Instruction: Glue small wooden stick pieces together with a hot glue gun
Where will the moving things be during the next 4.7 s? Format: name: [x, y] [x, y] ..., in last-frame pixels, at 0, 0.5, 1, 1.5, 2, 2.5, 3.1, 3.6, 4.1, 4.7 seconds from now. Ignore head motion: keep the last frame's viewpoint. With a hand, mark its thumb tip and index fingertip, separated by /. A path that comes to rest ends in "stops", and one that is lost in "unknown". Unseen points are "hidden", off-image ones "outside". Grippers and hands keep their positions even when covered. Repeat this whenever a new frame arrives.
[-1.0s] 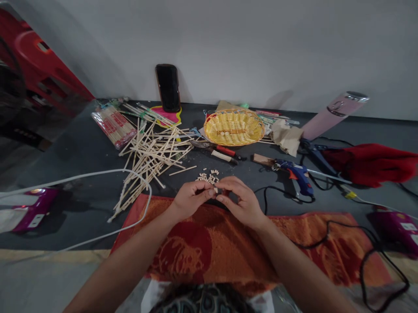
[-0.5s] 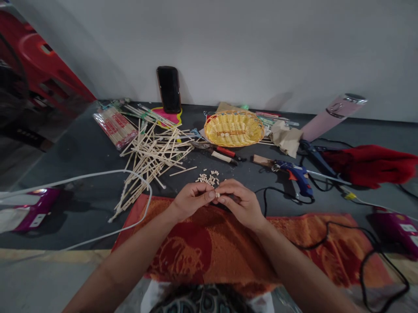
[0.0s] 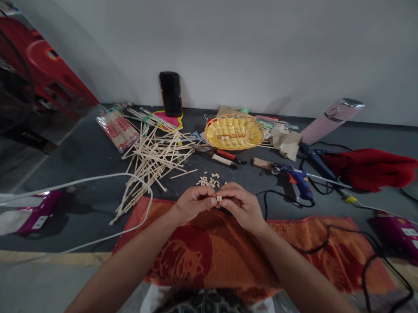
left hand: [218, 199]/[217, 205] [219, 200]/[217, 207] [219, 198]/[219, 203] [219, 199]/[218, 203] [218, 196]/[220, 200] [219, 199]/[221, 196] [219, 201]/[220, 199] [218, 200]/[220, 197] [218, 197]/[220, 197] [217, 201]/[218, 201]

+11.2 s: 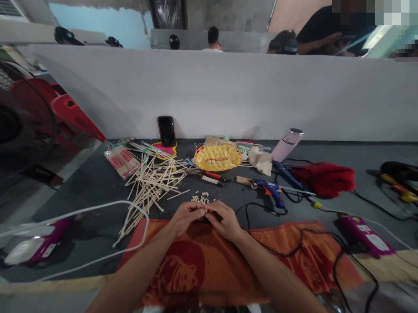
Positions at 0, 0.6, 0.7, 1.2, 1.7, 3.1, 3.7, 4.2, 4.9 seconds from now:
blue hot glue gun: [271, 190] [271, 190] [271, 190] [271, 190] [271, 190] [271, 190] [271, 190] [271, 190] [268, 179]
small cluster of glued wooden pieces: [206, 210] [206, 211] [206, 210] [204, 211] [206, 211] [206, 212] [205, 211] [202, 209] [199, 203]
left hand: [205, 211]/[208, 213] [205, 212]/[207, 211] [205, 212]/[207, 210] [204, 211]/[207, 210] [204, 211]/[205, 216] [205, 211]/[205, 217] [205, 211]/[205, 216] [202, 209]/[202, 211] [199, 204]/[200, 206]
right hand: [208, 215]/[203, 208] [209, 213]/[204, 210] [208, 213]/[204, 210] [207, 214]/[201, 208] [208, 214]/[202, 209] [208, 214]/[203, 211] [208, 213]/[202, 212] [251, 194]/[250, 186] [265, 194]/[264, 188]

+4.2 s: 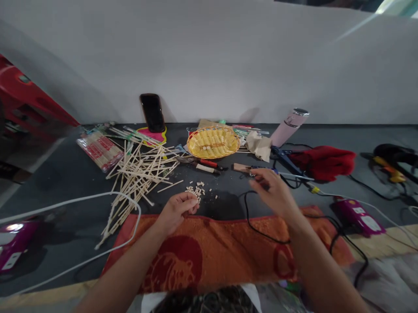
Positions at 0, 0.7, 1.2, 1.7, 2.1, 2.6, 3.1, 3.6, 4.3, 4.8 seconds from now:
blue hot glue gun: [272, 175] [271, 165] [226, 185] [223, 191] [223, 190] [223, 190] [224, 190] [233, 181] [266, 171] [264, 172]
small cluster of glued wooden pieces: [197, 201] [194, 195] [190, 191] [191, 191] [191, 191] [191, 191] [191, 191] [191, 191] [192, 192] [194, 193]
left hand: [197, 201]/[197, 204] [194, 197]/[195, 198] [189, 192]/[191, 195] [189, 192]/[190, 195] [189, 192]/[190, 195] [189, 192]/[190, 195] [190, 192]/[191, 195] [191, 193]/[191, 197] [191, 193]/[191, 198] [193, 196]/[194, 199]
right hand: [253, 183]/[250, 174] [269, 182]/[266, 175] [228, 196]/[221, 196] [224, 199]/[219, 206] [223, 199]/[220, 206] [222, 199]/[223, 209] [223, 199]/[220, 205] [237, 186]/[228, 191] [268, 175]/[270, 180] [231, 184]/[222, 170]

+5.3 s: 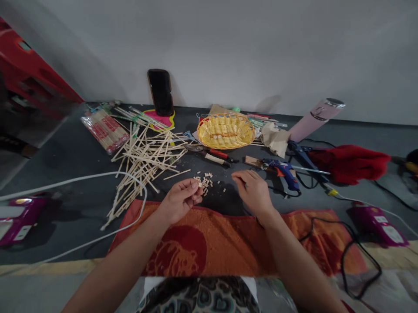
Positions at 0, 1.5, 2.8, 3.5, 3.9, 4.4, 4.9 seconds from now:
small cluster of glued wooden pieces: [200, 184] [207, 195] [209, 197] [211, 199] [211, 201] [211, 201] [212, 198]
left hand: [198, 185]/[199, 189] [209, 193]/[208, 196] [209, 195]/[207, 201] [210, 197]/[210, 202] [211, 198]/[210, 204] [212, 199]/[209, 205] [212, 200]/[211, 201]
right hand: [236, 178]/[230, 178] [217, 196]/[215, 196] [216, 201]/[213, 195] [214, 204]/[210, 198] [213, 205]/[209, 199] [213, 206]/[209, 200] [215, 203]/[212, 197]

